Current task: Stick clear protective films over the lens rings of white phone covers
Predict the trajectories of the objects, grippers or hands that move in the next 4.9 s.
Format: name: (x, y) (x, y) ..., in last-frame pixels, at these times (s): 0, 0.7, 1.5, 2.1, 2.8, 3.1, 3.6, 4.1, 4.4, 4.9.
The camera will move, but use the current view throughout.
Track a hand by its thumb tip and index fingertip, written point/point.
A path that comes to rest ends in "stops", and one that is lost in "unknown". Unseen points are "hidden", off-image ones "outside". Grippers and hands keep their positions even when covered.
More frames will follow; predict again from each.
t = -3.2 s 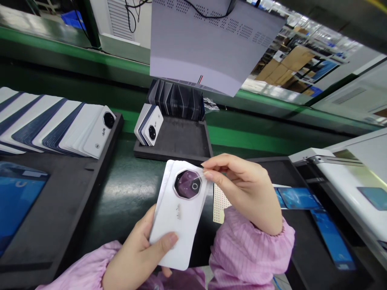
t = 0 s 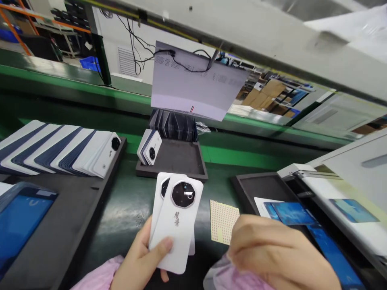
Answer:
white phone cover: (179, 224) (180, 224) (180, 224) (180, 222) (180, 223) (180, 222) (179, 221) (180, 217) (235, 184) hidden
clear protective film: hidden (219, 188) (190, 193) (206, 177) (192, 193) (190, 194) (188, 193) (188, 189) (253, 177) hidden
left hand: (174, 234)/(169, 216) (178, 235)/(171, 226) (180, 233)/(171, 224) (180, 233)/(173, 223) (181, 233)/(170, 222) (181, 232)/(172, 221) (181, 232)/(172, 222) (179, 236)/(169, 214) (165, 230)/(159, 208) (168, 238)/(163, 213)
right hand: (238, 269)/(232, 270) (233, 189)/(234, 185) (208, 189)/(204, 189) (225, 177)/(225, 169) (213, 183)/(209, 181) (204, 187)/(199, 187) (197, 185)/(191, 185) (190, 184)/(190, 182) (253, 177)/(245, 177) (196, 185)/(194, 184)

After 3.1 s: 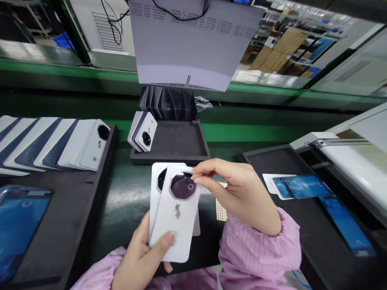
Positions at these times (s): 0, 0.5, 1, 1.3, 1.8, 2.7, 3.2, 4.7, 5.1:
white phone cover: (177, 213) (176, 213) (175, 211) (240, 166) hidden hidden hidden hidden hidden
white phone cover: hidden hidden hidden (158, 207) (161, 214) (172, 213) (174, 212) (177, 213) (177, 214)
clear protective film: (183, 186) (182, 185) (183, 179) (263, 156) hidden hidden hidden hidden hidden
clear protective film: hidden hidden hidden hidden hidden (176, 200) hidden (205, 252) (204, 250)
left hand: (178, 226)/(169, 212) (177, 226)/(169, 213) (174, 232)/(165, 205) (159, 227)/(153, 200) (161, 237)/(157, 206) (166, 232)/(165, 206) (170, 226)/(164, 210) (174, 229)/(166, 217) (175, 229)/(166, 214)
right hand: (200, 176)/(193, 177) (192, 174)/(185, 175) (183, 174)/(184, 170) (263, 157)/(252, 157) (191, 174)/(189, 173) (183, 200)/(186, 212) unknown

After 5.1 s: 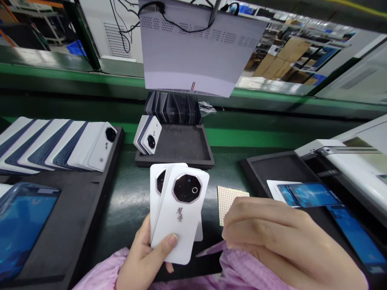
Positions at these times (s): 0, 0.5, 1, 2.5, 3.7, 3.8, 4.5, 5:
white phone cover: hidden hidden hidden hidden (168, 205) (168, 204) (172, 203) (176, 208)
white phone cover: hidden hidden hidden hidden (141, 205) (141, 204) (150, 201) (151, 206)
clear protective film: (210, 250) (222, 194) (192, 187) (182, 184) hidden hidden hidden hidden
clear protective film: hidden hidden hidden hidden (172, 188) (173, 188) (200, 201) (223, 212)
left hand: (180, 230)/(170, 216) (179, 230)/(170, 217) (180, 230)/(171, 215) (178, 234)/(168, 210) (164, 231)/(156, 204) (163, 230)/(158, 206) (166, 221)/(164, 201) (168, 228)/(166, 211)
right hand: (245, 234)/(226, 249) (239, 194)/(236, 196) (216, 173)/(217, 172) (184, 185)/(190, 173) (185, 188)/(189, 179) (179, 187)/(181, 179) (186, 289)/outside (243, 208)/(239, 217)

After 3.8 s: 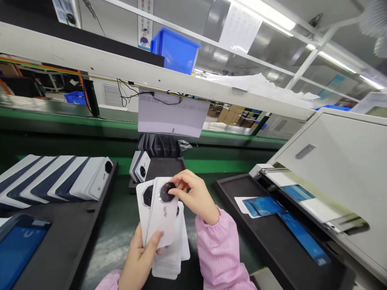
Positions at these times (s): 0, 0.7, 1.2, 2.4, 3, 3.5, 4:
white phone cover: (164, 212) (166, 214) (169, 216) (174, 220) (173, 220) (208, 172) hidden
white phone cover: hidden hidden hidden hidden hidden (163, 213) (156, 211)
white phone cover: (144, 213) (150, 214) (151, 216) (156, 216) (157, 215) (146, 215) (137, 215)
clear protective film: (168, 192) (183, 196) (194, 199) (179, 194) (179, 196) (221, 168) hidden
left hand: (161, 229)/(156, 217) (162, 226)/(159, 215) (164, 228)/(161, 221) (171, 230)/(167, 225) (171, 229)/(167, 222) (162, 225)/(156, 216) (153, 225)/(149, 215)
right hand: (171, 191)/(172, 186) (178, 243)/(182, 252) (204, 196)/(200, 197) (188, 189)/(187, 190) (183, 192)/(181, 186) (221, 168)/(222, 164) (175, 191)/(174, 188)

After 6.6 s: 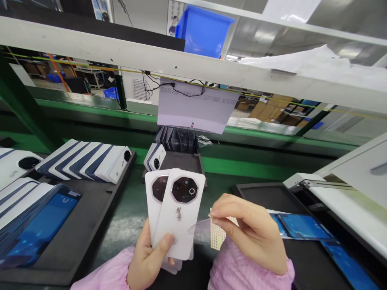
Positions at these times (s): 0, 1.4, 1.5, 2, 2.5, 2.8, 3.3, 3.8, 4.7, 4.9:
white phone cover: (179, 214) (186, 214) (186, 214) (189, 204) (176, 221) hidden hidden hidden hidden hidden
white phone cover: (155, 211) (166, 208) (166, 208) (165, 205) (155, 202) (166, 207) (174, 213) (171, 208) (176, 213) (176, 213)
clear protective film: (200, 229) (197, 191) (197, 192) (201, 179) hidden hidden hidden hidden hidden hidden
clear protective film: hidden hidden hidden hidden (154, 180) (169, 190) (182, 196) (187, 207) (201, 243) (201, 242)
left hand: (172, 230)/(165, 216) (183, 227)/(174, 213) (183, 227)/(174, 214) (179, 225)/(169, 208) (159, 215)/(157, 203) (165, 219)/(166, 205) (172, 223)/(179, 209) (173, 218)/(172, 205) (176, 224)/(173, 213) (177, 225)/(173, 213)
right hand: (217, 218)/(211, 220) (210, 187)/(207, 187) (209, 187)/(205, 186) (208, 177)/(210, 172) (181, 199)/(183, 195) (181, 186)/(181, 184) (187, 187)/(189, 190) outside (224, 236)/(213, 247) (223, 233)/(214, 246)

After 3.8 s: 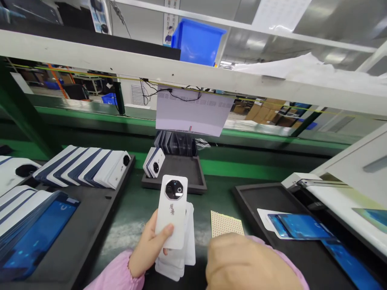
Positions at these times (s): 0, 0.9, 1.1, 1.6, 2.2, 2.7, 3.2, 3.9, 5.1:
white phone cover: (172, 212) (176, 216) (177, 216) (177, 217) (181, 221) (181, 221) (174, 233) hidden hidden
stack of white phone covers: (177, 250) (177, 250) (177, 250) (177, 250) (177, 250) (177, 250) (177, 249) (182, 262) (161, 269)
clear protective film: (187, 210) (202, 244) (203, 243) (200, 240) (188, 196) (186, 198) (180, 209) hidden hidden
left hand: (173, 222)/(172, 209) (177, 228)/(173, 216) (178, 229)/(174, 217) (178, 229)/(175, 218) (183, 232)/(178, 218) (182, 232)/(179, 219) (171, 274)/(162, 234) outside/(176, 251) (139, 278)/(143, 266)
right hand: outside (224, 236)/(214, 248) (223, 233)/(215, 247) (218, 232)/(213, 243) (199, 193)/(199, 196) (191, 193)/(189, 190) (181, 208)/(184, 202) (186, 241)/(185, 227) (175, 260)/(180, 237)

